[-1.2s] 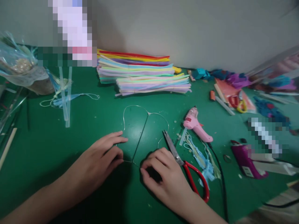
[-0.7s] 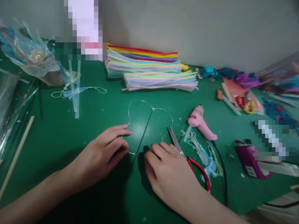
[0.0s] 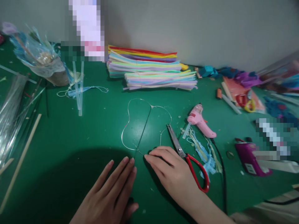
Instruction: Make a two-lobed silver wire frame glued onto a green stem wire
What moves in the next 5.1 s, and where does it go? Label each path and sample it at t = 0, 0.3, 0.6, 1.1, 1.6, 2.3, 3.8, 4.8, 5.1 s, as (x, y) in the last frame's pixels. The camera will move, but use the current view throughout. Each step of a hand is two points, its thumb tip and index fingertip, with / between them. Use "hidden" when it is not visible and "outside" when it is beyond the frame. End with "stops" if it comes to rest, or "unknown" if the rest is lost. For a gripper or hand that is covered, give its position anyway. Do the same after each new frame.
left hand: (135, 199)/(138, 172) (137, 207)/(139, 172) (141, 207)/(143, 171) (138, 206)/(138, 171) (138, 204)/(139, 171) (137, 201)/(140, 171) (135, 199)/(142, 169) (130, 190)/(141, 170) (127, 192)/(141, 170)
right hand: (152, 161)/(144, 156) (154, 163)/(143, 155) (154, 163)/(143, 154) (151, 163)/(142, 154) (150, 162)/(142, 153) (150, 162)/(142, 154) (156, 151)/(144, 141) (154, 156)/(147, 148) (149, 160)/(143, 153)

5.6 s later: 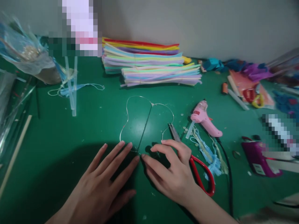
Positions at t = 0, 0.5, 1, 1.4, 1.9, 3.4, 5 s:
left hand: (130, 182)/(140, 158) (128, 183)/(138, 159) (129, 181)/(138, 160) (120, 159)/(132, 149) (126, 152)/(131, 149) (118, 155)/(129, 152) (123, 151)/(131, 141)
right hand: (149, 162)/(144, 157) (151, 160)/(146, 156) (151, 158)/(147, 151) (150, 158)/(147, 152) (149, 157)/(146, 152) (154, 165)/(148, 159) (146, 164)/(145, 158)

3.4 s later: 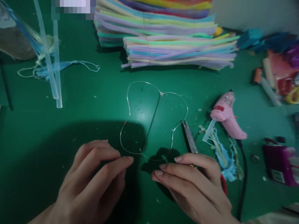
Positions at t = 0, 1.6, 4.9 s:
left hand: (117, 162)/(131, 161) (123, 158)/(135, 149) unknown
right hand: (162, 174)/(156, 170) (154, 178)/(152, 170) (151, 168)/(145, 159)

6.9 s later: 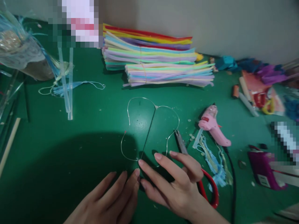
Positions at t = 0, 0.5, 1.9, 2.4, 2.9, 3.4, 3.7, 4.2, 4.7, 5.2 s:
left hand: (132, 206)/(137, 190) (131, 207)/(138, 190) (135, 212)/(141, 187) (135, 215)/(140, 188) (132, 206)/(141, 186) (133, 205)/(141, 184) (133, 206)/(142, 186) (133, 206)/(142, 186) (132, 203)/(140, 187) (132, 203)/(141, 186)
right hand: (145, 176)/(143, 165) (152, 177)/(147, 167) (156, 167)/(149, 155) (153, 169)/(144, 156) (153, 170)/(143, 160) (155, 169)/(143, 162) (154, 168)/(145, 160) (153, 169)/(145, 161) (147, 178)/(142, 164) (153, 175)/(145, 161)

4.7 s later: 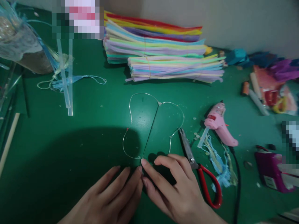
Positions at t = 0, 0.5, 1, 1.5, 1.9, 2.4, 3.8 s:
left hand: (134, 202)/(142, 185) (133, 202)/(142, 184) (133, 202)/(143, 184) (134, 200)/(142, 185) (121, 172)/(132, 162) (130, 153)/(131, 153) (131, 153)/(134, 156)
right hand: (150, 177)/(144, 162) (155, 174)/(147, 160) (154, 171)/(146, 161) (149, 174)/(145, 160) (153, 174)/(148, 162) (153, 173)/(148, 160) (153, 170)/(147, 158)

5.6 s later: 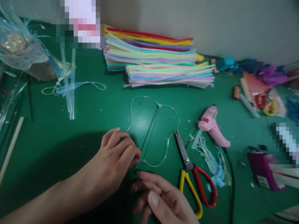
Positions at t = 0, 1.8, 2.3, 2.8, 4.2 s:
two-lobed silver wire frame on green stem: (149, 132) (214, 99) hidden hidden hidden
left hand: (133, 157)/(137, 162) outside unknown

